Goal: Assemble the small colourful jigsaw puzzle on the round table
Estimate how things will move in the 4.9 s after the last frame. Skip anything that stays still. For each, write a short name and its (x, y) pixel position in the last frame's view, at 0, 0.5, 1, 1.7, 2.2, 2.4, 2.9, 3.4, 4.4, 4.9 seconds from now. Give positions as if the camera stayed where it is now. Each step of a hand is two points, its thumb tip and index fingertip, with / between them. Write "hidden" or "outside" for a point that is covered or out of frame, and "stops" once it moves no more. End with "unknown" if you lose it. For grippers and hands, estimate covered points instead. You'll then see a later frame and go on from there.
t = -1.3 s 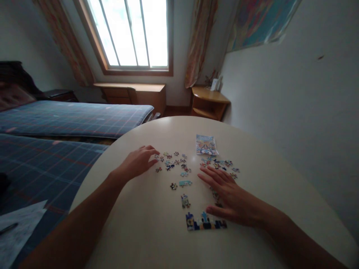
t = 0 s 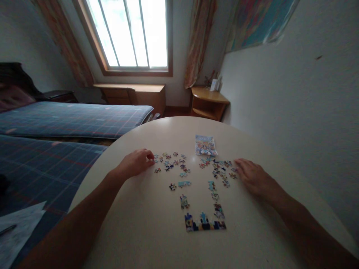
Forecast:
left hand: (152, 162)/(152, 161) (157, 163)/(156, 163) (177, 186)/(176, 188) (177, 185)/(178, 182) (177, 186)/(178, 183) (178, 187)/(178, 183) (181, 188)/(179, 183) (180, 188)/(180, 184) (178, 184)/(178, 185) (171, 186)/(169, 179)
right hand: (237, 168)/(232, 162) (236, 166)/(233, 160) (192, 209)/(184, 187) (192, 219)/(182, 191) (191, 220)/(182, 190) (190, 220)/(182, 190) (188, 203)/(187, 195) (185, 206)/(185, 197) (184, 203)/(181, 199) (191, 201)/(186, 192)

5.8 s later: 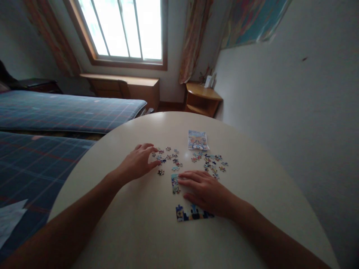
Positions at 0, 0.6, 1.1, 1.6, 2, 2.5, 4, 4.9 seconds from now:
dark multicoloured puzzle piece: (161, 173) (158, 169) (157, 168) (159, 171) (176, 187) (184, 192) (176, 194) (178, 193)
left hand: (159, 162)/(157, 152) (157, 163)/(152, 145) (158, 170)/(155, 168) (159, 174)/(160, 172) (178, 191)/(177, 179) (182, 194)/(181, 182) (171, 189)/(175, 180) (173, 183)/(179, 181)
right hand: (185, 194)/(178, 183) (187, 200)/(179, 183) (187, 198)/(179, 183) (187, 198)/(179, 182) (186, 190)/(181, 183) (181, 200)/(181, 189) (180, 200)/(178, 199) (184, 217)/(184, 211)

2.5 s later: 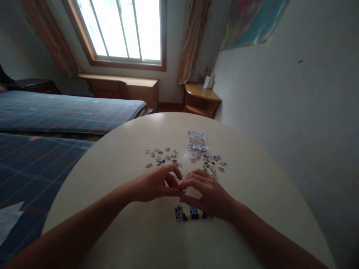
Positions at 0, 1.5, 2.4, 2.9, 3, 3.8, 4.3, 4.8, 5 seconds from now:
dark multicoloured puzzle piece: (183, 192) (175, 194) stops
left hand: (181, 195)/(180, 183) (171, 190)/(174, 181) (172, 184)/(178, 181) (156, 163)/(160, 155) (153, 161)/(155, 153) (149, 161)/(145, 159) (150, 154)/(147, 143) (150, 149)/(146, 140) (156, 152)/(153, 141)
right hand: (180, 200)/(180, 190) (179, 201)/(177, 200) (183, 218)/(184, 212) (200, 176)/(198, 175) (203, 171)/(201, 171) (204, 168)/(203, 170) (208, 167)/(205, 166) (223, 154)/(220, 150) (228, 155)/(223, 150)

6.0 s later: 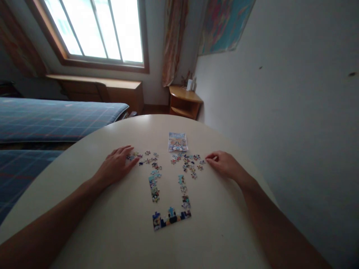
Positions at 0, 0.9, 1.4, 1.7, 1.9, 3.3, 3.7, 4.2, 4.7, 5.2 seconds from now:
blue patterned puzzle piece: (204, 161) (203, 161) (202, 161) (203, 162) (203, 164) (156, 207) stops
left hand: (137, 158)/(133, 149) (141, 161)/(137, 150) (140, 161)/(137, 150) (143, 164)/(141, 151) (152, 179)/(155, 161) (156, 192)/(163, 178) (156, 192)/(163, 177) (153, 211)/(163, 172) (156, 224)/(163, 173) (157, 221)/(163, 175)
right hand: (207, 159)/(206, 160) (207, 162)/(201, 161) (204, 163)/(201, 161) (204, 164)/(204, 163) (204, 165)/(203, 164) (160, 209)/(157, 209) (158, 219)/(157, 206) (159, 220)/(158, 208) (159, 219)/(159, 209) (161, 214)/(160, 207)

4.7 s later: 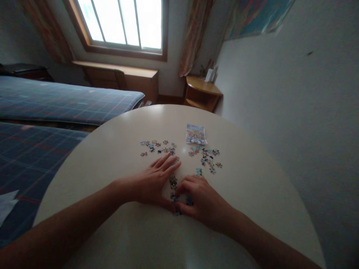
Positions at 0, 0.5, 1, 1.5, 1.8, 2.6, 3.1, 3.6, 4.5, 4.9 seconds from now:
left hand: (174, 210)/(181, 164) (174, 208)/(180, 165) (174, 207)/(181, 166) (175, 208)/(179, 165) (174, 208)/(181, 165) (174, 206)/(180, 165) (175, 207)/(180, 166) (174, 201)/(179, 165) (169, 183)/(174, 177) (169, 182)/(175, 174)
right hand: (176, 206)/(176, 197) (178, 202)/(178, 196) (177, 202)/(176, 196) (178, 201)/(173, 196) (178, 202)/(174, 197) (178, 197)/(174, 201) (178, 199)/(173, 197) (178, 203)/(179, 193) (180, 201)/(181, 190) (184, 230)/(179, 194)

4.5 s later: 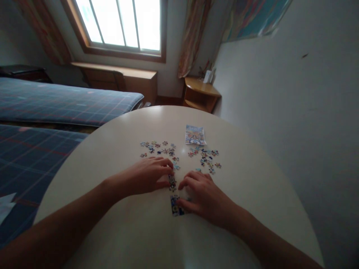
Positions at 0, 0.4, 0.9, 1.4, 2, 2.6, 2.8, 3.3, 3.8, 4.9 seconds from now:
dark blue assembled puzzle border section: (183, 211) (183, 211) (189, 205) (189, 203) (189, 203) (189, 203) (189, 203) (189, 202) (189, 201) (186, 206)
right hand: (180, 202)/(180, 191) (184, 231)/(179, 195) (176, 219)/(177, 197) (175, 218)/(178, 194) (175, 218)/(177, 194) (174, 219)/(177, 194) (173, 219)/(177, 193) (174, 215)/(178, 193) (174, 211)/(175, 192) (179, 203)/(179, 198)

